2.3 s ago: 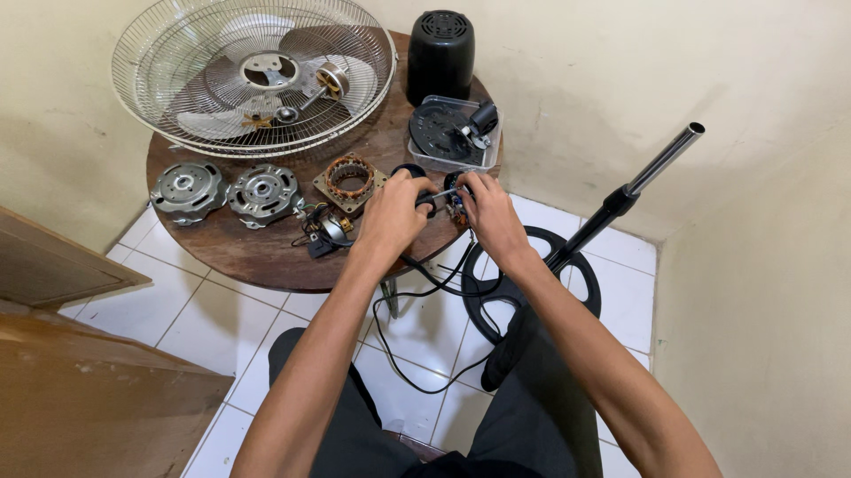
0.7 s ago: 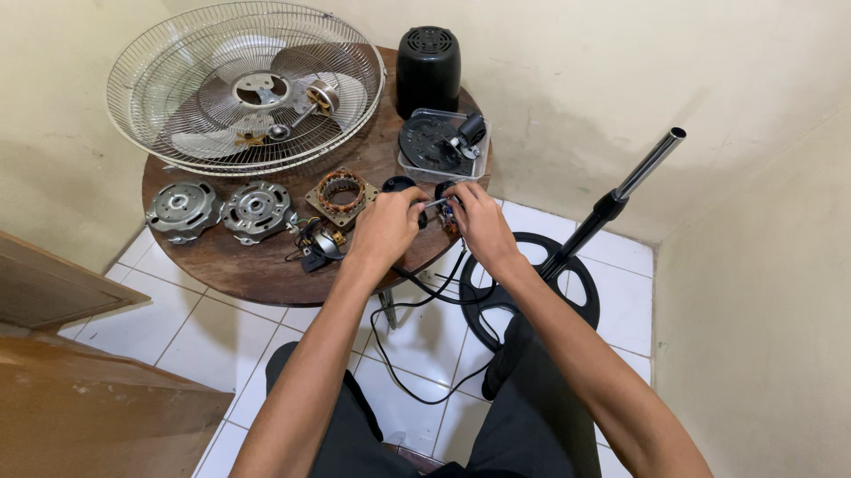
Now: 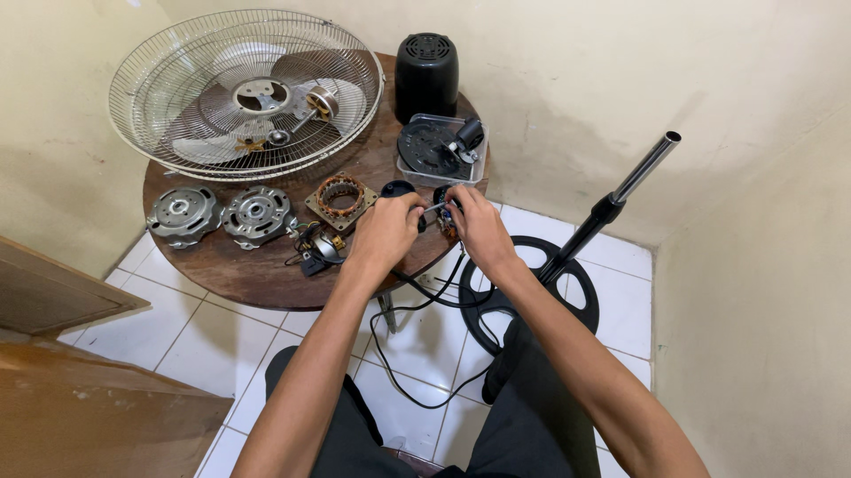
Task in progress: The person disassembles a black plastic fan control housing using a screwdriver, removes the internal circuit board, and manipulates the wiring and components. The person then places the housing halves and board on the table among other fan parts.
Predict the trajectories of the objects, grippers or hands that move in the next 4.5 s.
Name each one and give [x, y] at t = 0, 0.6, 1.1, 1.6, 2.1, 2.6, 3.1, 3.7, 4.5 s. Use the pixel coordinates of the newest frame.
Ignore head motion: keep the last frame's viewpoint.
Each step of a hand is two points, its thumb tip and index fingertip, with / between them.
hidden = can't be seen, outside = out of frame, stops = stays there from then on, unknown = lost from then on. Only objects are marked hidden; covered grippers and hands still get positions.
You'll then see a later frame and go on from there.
black-handled screwdriver: [424, 211] [422, 213] [421, 211] [417, 217] [424, 194] [436, 192] [426, 194] [411, 185] [410, 195]
left hand: [420, 209]/[422, 206] [421, 218]/[423, 205] [425, 219]/[424, 208] [413, 221]/[410, 216] [442, 203]/[431, 199] [452, 198]/[441, 196] [442, 201]/[432, 201] [425, 189]/[417, 189] [410, 207]/[401, 201]

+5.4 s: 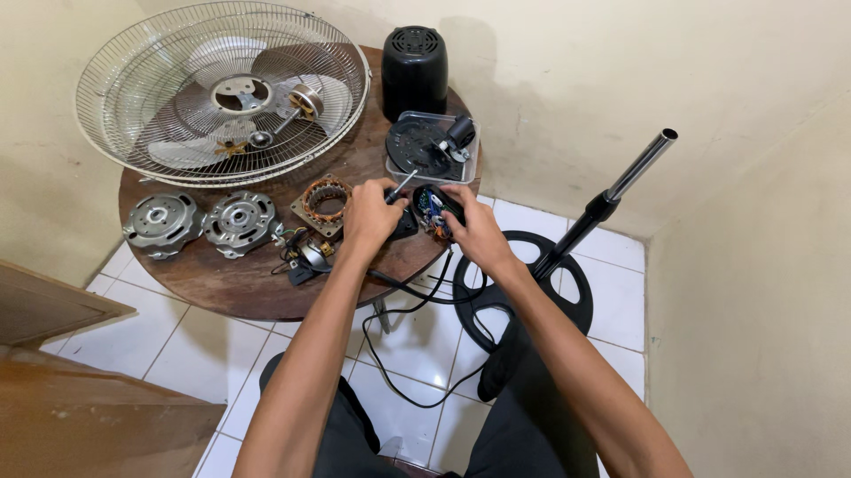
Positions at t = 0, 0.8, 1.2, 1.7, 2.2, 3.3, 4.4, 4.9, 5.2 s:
black-handled screwdriver: [396, 191] [417, 224] [421, 223] [426, 221] [432, 220] [432, 213] stops
left hand: [405, 202]/[400, 192] [431, 224]/[437, 205] [429, 222]/[440, 202] [423, 227]/[435, 206] [427, 225]/[439, 203] [432, 217]/[431, 208] stops

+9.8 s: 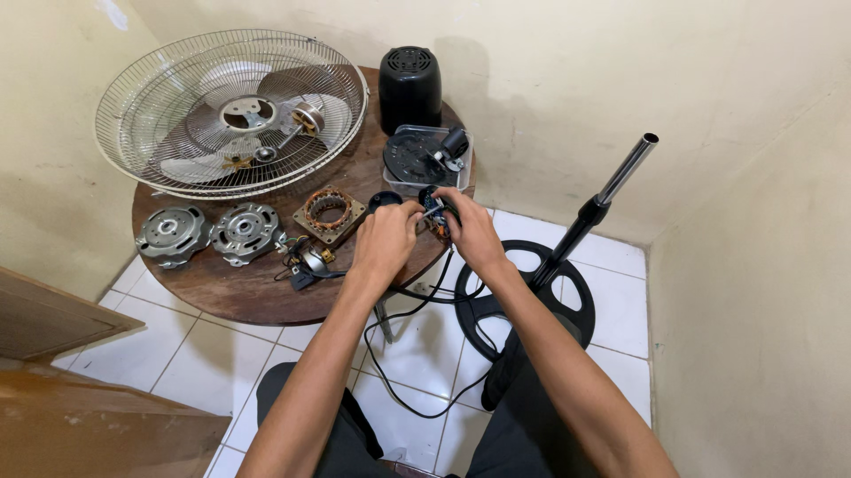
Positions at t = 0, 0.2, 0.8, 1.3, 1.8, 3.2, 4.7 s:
left hand: [419, 215]/[420, 209] [426, 229]/[418, 210] [421, 216]/[415, 207] [419, 221]/[417, 211] [421, 230]/[420, 212] [420, 218]/[418, 211] [419, 232]/[426, 209]

